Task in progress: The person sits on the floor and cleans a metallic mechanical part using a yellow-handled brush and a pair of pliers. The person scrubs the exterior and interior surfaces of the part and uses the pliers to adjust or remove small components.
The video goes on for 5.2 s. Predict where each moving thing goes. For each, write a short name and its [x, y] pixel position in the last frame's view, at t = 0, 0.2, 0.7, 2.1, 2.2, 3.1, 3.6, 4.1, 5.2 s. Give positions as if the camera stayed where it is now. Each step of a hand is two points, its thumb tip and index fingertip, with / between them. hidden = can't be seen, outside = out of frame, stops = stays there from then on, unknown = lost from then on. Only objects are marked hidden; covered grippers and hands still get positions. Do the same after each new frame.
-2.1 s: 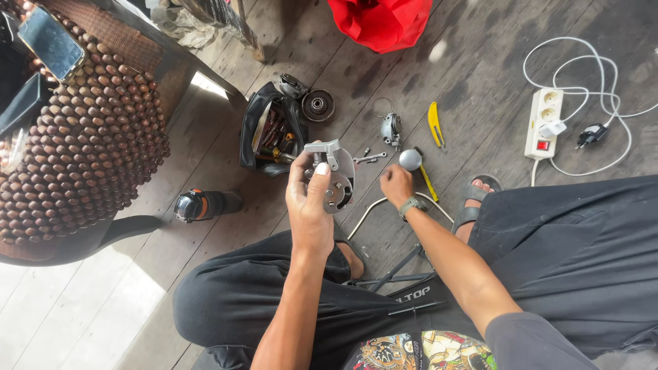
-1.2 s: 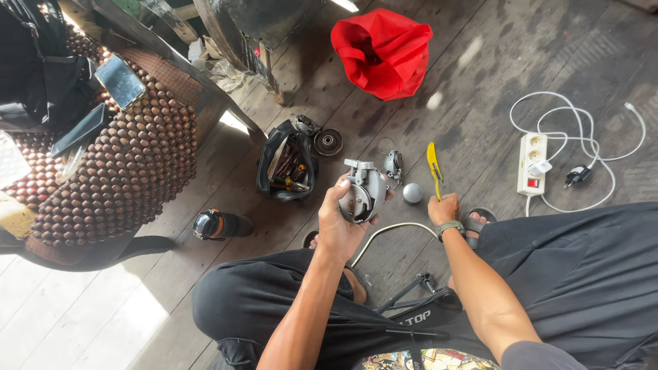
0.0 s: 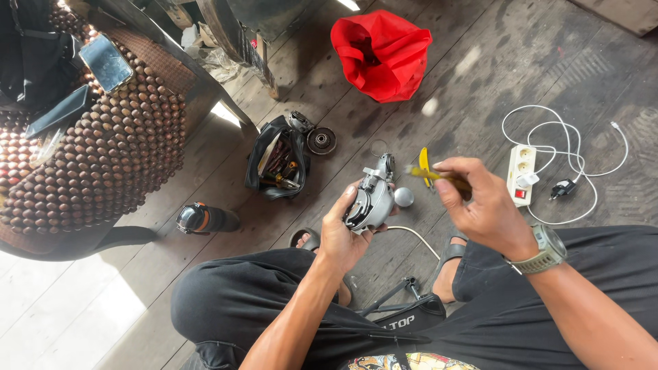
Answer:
silver metal mechanical housing: [370, 202] [371, 204] [367, 205] [375, 210] [374, 211] [377, 209] [377, 210] [376, 212] [382, 211]
yellow-handled brush: [450, 178] [437, 192] [424, 212] [430, 214] [448, 192] [431, 216] [441, 203] [447, 196] [447, 195]
left hand: [353, 189]/[379, 180] [353, 191]/[378, 180] [349, 191]/[367, 185] [360, 197]/[374, 193] [360, 195]/[376, 191] [361, 196]/[378, 196] [361, 196]/[380, 199] [358, 196]/[380, 201] [368, 193]/[392, 201]
right hand: [439, 180]/[438, 167] [430, 190]/[423, 181] [411, 209]/[405, 204] [408, 222]/[409, 222] [419, 207]/[419, 206] [407, 222]/[409, 223] [412, 215]/[414, 214] [416, 206]/[417, 205] [418, 207]/[416, 205]

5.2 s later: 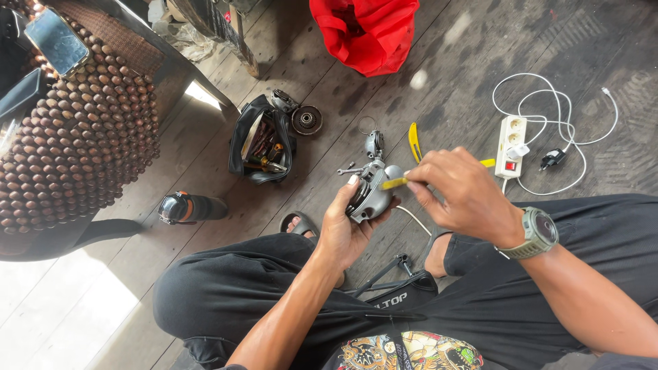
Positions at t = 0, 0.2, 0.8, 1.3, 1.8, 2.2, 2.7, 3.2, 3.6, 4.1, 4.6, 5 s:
yellow-handled brush: [438, 174] [425, 189] [437, 174] [428, 187] [441, 173] [435, 181] [430, 190] [445, 173] [439, 179] [433, 182] [428, 185] [428, 180]
left hand: [355, 175]/[381, 182] [358, 178]/[378, 184] [364, 179]/[375, 184] [357, 179]/[378, 185] [355, 176]/[383, 183] [350, 175]/[377, 181] [348, 176]/[374, 184] [351, 174]/[379, 183] [350, 176]/[375, 184] [356, 175]/[379, 181] [357, 185]/[372, 188] [341, 173]/[370, 180]
right hand: [407, 187]/[406, 185] [403, 197]/[398, 197] [409, 187]/[403, 184] [404, 198]/[399, 196] [410, 188]/[408, 185] [406, 194]/[405, 193] [403, 201]/[399, 199] [410, 188]/[408, 185] [407, 193]/[404, 192] [405, 195]/[403, 193] [401, 198]/[398, 197] [398, 197]/[399, 199]

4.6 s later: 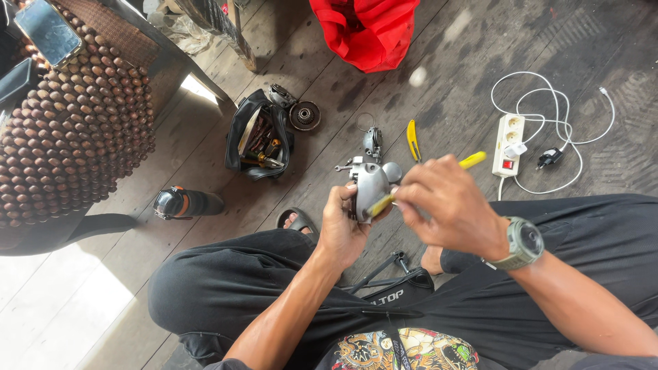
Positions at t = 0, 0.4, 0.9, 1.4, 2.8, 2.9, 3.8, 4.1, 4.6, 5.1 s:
yellow-handled brush: [427, 183] [427, 178] [415, 194] [432, 176] [420, 194] [437, 173] [428, 191] [424, 195] [443, 175] [425, 194]
left hand: [356, 182]/[370, 185] [340, 169]/[369, 177] [343, 172]/[375, 179] [347, 172]/[380, 182] [345, 172]/[376, 180] [344, 171]/[377, 180] [348, 173]/[379, 182] stops
right hand: [400, 195]/[397, 195] [397, 195]/[398, 196] [389, 203]/[393, 206] [395, 193]/[401, 197] [390, 207]/[399, 209] [400, 194]/[409, 199] [395, 202]/[405, 209] [393, 203]/[400, 208] [402, 193]/[410, 196] [392, 205]/[404, 212]

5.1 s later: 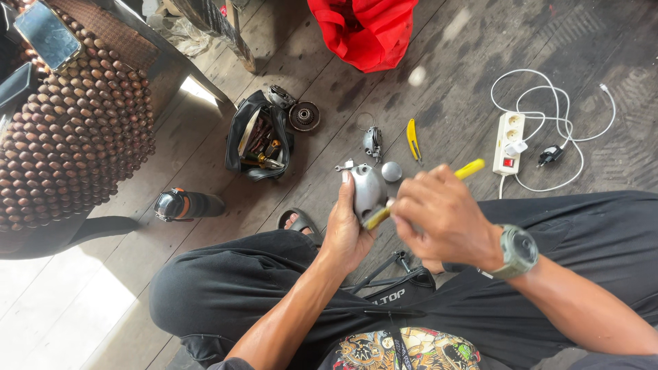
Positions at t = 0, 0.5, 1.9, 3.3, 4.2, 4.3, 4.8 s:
yellow-handled brush: [425, 193] [438, 178] [426, 191] [434, 179] [425, 191] [442, 173] [425, 193]
right hand: [391, 205]/[404, 212] [400, 193]/[407, 200] [395, 204]/[404, 209] [399, 195]/[405, 198] [395, 204]/[399, 205] [403, 193]/[408, 195] [396, 204]/[402, 206]

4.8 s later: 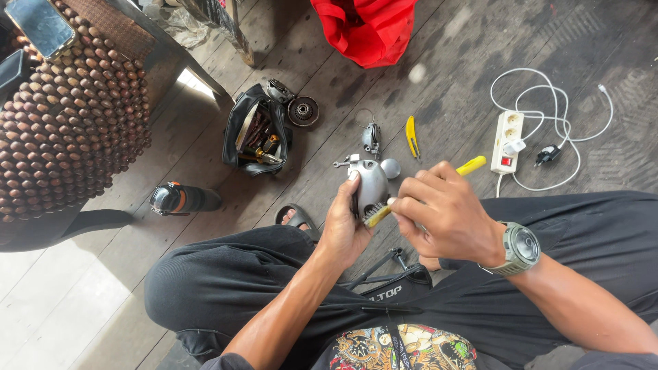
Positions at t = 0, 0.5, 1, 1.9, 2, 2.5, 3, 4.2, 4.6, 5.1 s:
yellow-handled brush: [426, 191] [446, 169] [426, 191] [440, 182] [438, 184] [448, 171] [437, 184] [450, 176] [449, 178] [454, 172]
left hand: [355, 177]/[376, 184] [356, 174]/[379, 180] [364, 175]/[375, 184] [358, 169]/[383, 171] [356, 170]/[383, 174] [355, 168]/[385, 179] [354, 169]/[385, 180] [378, 187]/[373, 173] [374, 184]/[372, 172] [359, 178]/[374, 179]
right hand: [396, 202]/[401, 204] [408, 188]/[411, 190] [398, 204]/[401, 207] [407, 197]/[411, 200] [406, 197]/[412, 201] [412, 187]/[416, 191] [404, 200]/[406, 202] [416, 196]/[416, 196] [417, 198]/[414, 197] [420, 192]/[415, 190]

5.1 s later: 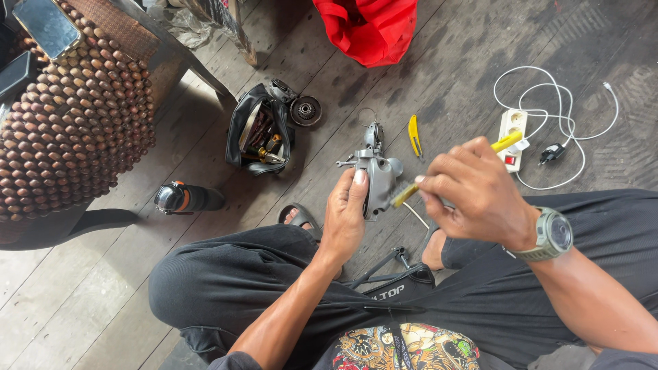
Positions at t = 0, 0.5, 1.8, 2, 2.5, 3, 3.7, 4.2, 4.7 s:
silver metal mechanical housing: [375, 184] [375, 186] [391, 189] [390, 188] [385, 172] [374, 189] [382, 192] stops
yellow-handled brush: [456, 169] [453, 170] [431, 174] [434, 174] [437, 180] [456, 169] [474, 139] [507, 129] [529, 139]
left hand: [361, 176]/[376, 177] [360, 176]/[377, 186] [413, 213]/[392, 166] [414, 215]/[383, 162] [393, 195]/[357, 145] [355, 207]/[363, 143] [376, 205]/[366, 143] [374, 212]/[373, 162] [377, 212]/[371, 167]
right hand: [422, 189]/[417, 188] [420, 191]/[417, 192] [402, 187]/[402, 159] [406, 181]/[404, 157] [408, 184]/[412, 150] [457, 171]/[438, 145] [476, 153]/[457, 121] [510, 141]/[513, 113] [551, 132]/[558, 115]

